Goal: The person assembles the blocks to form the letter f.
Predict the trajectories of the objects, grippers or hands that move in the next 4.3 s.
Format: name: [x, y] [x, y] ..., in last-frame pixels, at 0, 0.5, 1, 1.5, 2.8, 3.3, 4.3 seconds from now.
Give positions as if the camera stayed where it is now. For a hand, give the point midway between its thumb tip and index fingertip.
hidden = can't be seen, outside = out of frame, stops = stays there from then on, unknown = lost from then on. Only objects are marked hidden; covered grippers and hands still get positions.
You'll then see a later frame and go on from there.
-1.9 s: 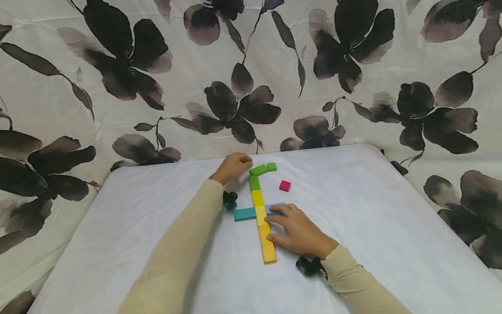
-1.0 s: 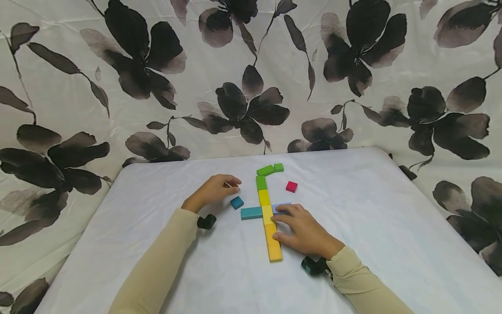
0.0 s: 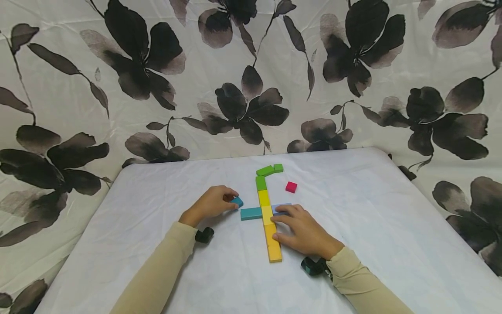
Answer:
small teal square block: [238, 201] [236, 199] [243, 191] [250, 184] [273, 177] [277, 175] [283, 168]
left hand: [231, 200] [230, 197] [239, 188] [245, 182] [268, 175] [272, 174] [277, 168]

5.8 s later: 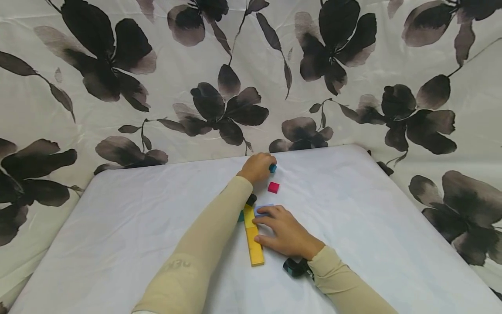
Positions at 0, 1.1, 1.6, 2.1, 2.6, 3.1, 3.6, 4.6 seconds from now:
left hand: [265, 166] [265, 168] [266, 168] [263, 166] [259, 168] [259, 168] [250, 168] [263, 179]

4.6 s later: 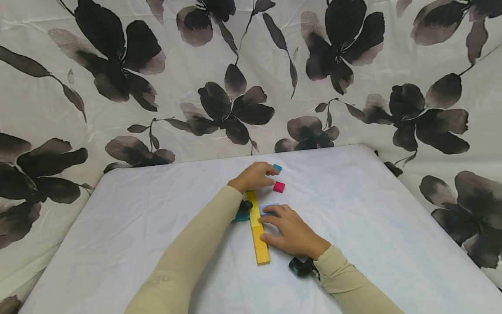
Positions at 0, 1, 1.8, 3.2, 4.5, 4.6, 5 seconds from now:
small red square block: [279, 187] [280, 187] [278, 185] [281, 172] stops
left hand: [269, 178] [274, 186] [273, 184] [277, 171] stops

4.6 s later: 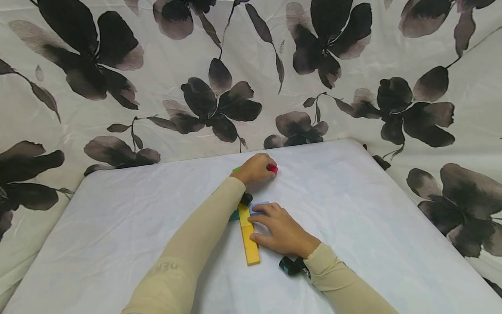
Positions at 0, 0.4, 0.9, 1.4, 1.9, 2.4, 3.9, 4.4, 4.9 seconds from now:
left hand: [268, 170] [268, 171] [268, 172] [268, 172] [259, 169] [242, 171] [219, 206] [219, 214] [226, 218]
right hand: [242, 228] [243, 228] [243, 228] [243, 228] [242, 228] [241, 228] [251, 206] [256, 192] [262, 183]

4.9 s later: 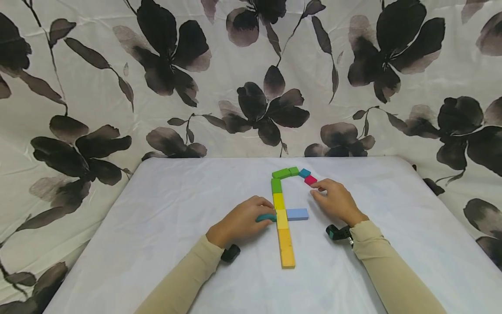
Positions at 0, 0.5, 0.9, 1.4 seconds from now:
left hand: [267, 218] [274, 224] stops

